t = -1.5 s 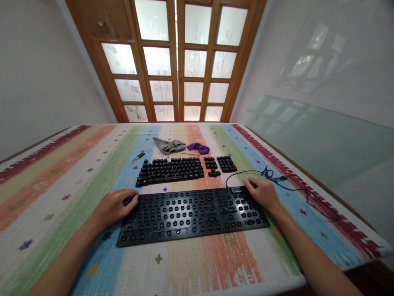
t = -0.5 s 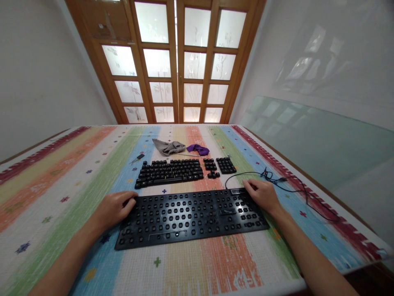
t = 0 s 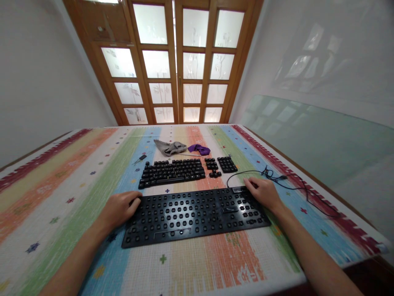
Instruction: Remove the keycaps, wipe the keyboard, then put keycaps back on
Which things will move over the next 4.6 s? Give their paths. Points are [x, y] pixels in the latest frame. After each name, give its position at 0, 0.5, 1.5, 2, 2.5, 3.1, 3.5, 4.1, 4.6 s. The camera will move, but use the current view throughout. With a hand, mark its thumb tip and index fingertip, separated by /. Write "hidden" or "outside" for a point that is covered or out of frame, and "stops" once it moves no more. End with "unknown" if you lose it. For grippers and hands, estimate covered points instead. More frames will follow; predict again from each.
purple cloth: [199, 149] [199, 149] [196, 141] [157, 142] [134, 207] [136, 201] [140, 199] [137, 199] [131, 200]
left hand: [139, 199]/[143, 199] [139, 198]/[142, 201] [140, 199]/[143, 202] [131, 196]/[138, 196] [131, 196]/[137, 197] [129, 196]/[134, 200] [131, 202]/[133, 202] [131, 206]/[131, 207] [130, 206]/[129, 207]
right hand: [244, 180]/[251, 191] [219, 163]/[226, 171] [196, 137]/[195, 137] [155, 133]/[156, 136] [136, 211]/[135, 208] [134, 207]/[137, 203] [139, 203]/[140, 197] [137, 203]/[142, 201] [134, 201]/[135, 199]

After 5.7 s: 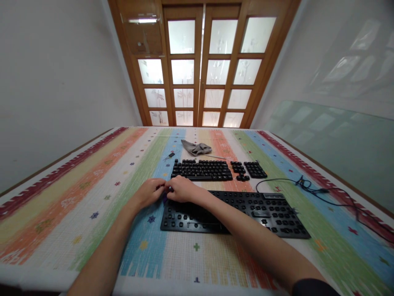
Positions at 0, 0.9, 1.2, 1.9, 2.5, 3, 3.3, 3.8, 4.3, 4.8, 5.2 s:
purple cloth: [169, 191] [170, 192] [171, 192] [178, 194] [180, 196] [199, 197] [199, 197] [198, 195] [200, 196] [202, 196] [217, 196]
left hand: [164, 188]/[164, 194] [168, 190]/[172, 193] stops
right hand: [169, 194]/[167, 195] [173, 195]/[173, 196] [176, 195]/[177, 196] [185, 196]/[185, 197] [188, 195]/[187, 197] [207, 197]/[206, 199] [202, 197]/[205, 199] [201, 192]/[199, 195] [205, 197]/[200, 198] [212, 199]/[201, 195] [230, 200]/[218, 197]

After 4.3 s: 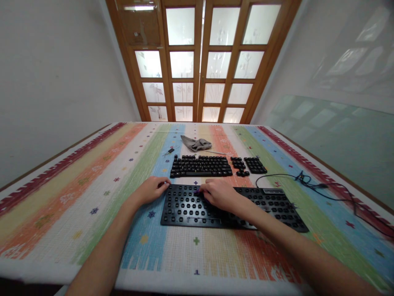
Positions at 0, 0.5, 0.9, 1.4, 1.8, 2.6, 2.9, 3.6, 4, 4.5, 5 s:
purple cloth: [199, 192] [202, 192] [217, 191] [234, 191] [256, 192] [259, 193] [257, 191] [259, 192] [260, 193] [260, 193] [257, 192]
right hand: [205, 192]/[200, 193] [212, 195]/[201, 190] [230, 195]/[218, 192] [246, 196]/[234, 193] [268, 194]/[256, 192] [271, 198]/[259, 193] [272, 195]/[259, 194] [272, 199]/[263, 199] [266, 198]/[261, 201] [269, 198]/[259, 194] [263, 192]/[260, 196]

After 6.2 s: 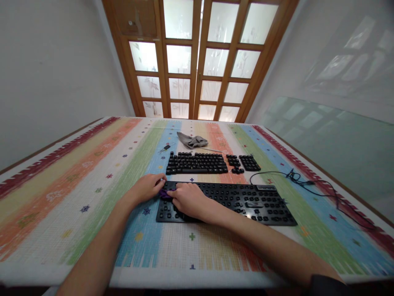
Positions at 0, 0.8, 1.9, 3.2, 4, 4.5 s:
purple cloth: [166, 194] [165, 190] [166, 191] [194, 195] [198, 195] [206, 195]
left hand: [164, 182]/[165, 185] [164, 181]/[165, 185] [169, 193]/[166, 185] [175, 194]/[171, 196] [175, 193]/[180, 195] [186, 199]/[188, 198]
right hand: [172, 197]/[169, 197] [169, 198]/[168, 197] [175, 199]/[167, 192] [202, 195]/[203, 194] [209, 195]/[211, 194] [217, 195]/[219, 195]

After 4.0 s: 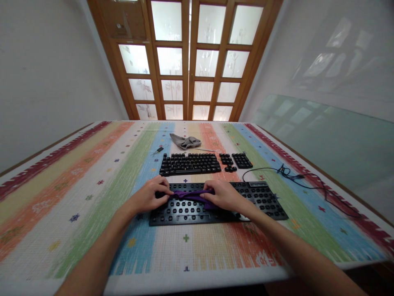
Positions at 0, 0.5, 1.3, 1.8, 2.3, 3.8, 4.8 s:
purple cloth: [191, 196] [200, 196] [205, 194] [208, 194] [211, 193] [238, 193] [260, 192]
left hand: [169, 196]/[173, 197] [179, 201]/[182, 200] [191, 204]/[188, 201] [191, 203]/[188, 201] [193, 203]/[190, 200] [220, 210]/[218, 198] [239, 209]/[235, 197]
right hand: [202, 195]/[205, 194] [210, 195]/[213, 195] [218, 194]/[223, 196] [223, 196]/[230, 201] [224, 194]/[230, 200] [251, 190]/[259, 198] [267, 187]/[282, 195]

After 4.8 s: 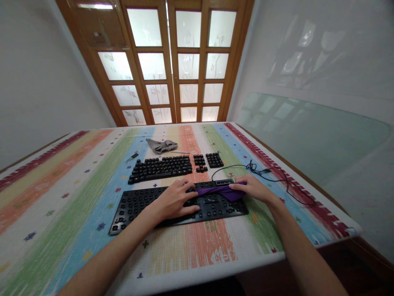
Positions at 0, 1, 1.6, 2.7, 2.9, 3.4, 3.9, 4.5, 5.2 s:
purple cloth: [221, 191] [227, 189] [228, 189] [228, 188] [229, 187] [232, 187] [239, 187] [243, 186] [242, 183]
left hand: [199, 209]/[199, 198] [212, 208]/[208, 196] [214, 208]/[208, 197] [224, 207]/[219, 194] [223, 208]/[220, 194] [224, 208]/[222, 193] [234, 208]/[229, 192] [240, 206]/[235, 192] [225, 187]/[228, 187]
right hand: [228, 185]/[242, 192] [240, 182]/[246, 188] [237, 181]/[242, 187] [228, 189]/[236, 188] [229, 190]/[238, 191] [230, 188]/[241, 191] [237, 186]/[244, 189] [240, 185]/[245, 185] [239, 181]/[247, 185]

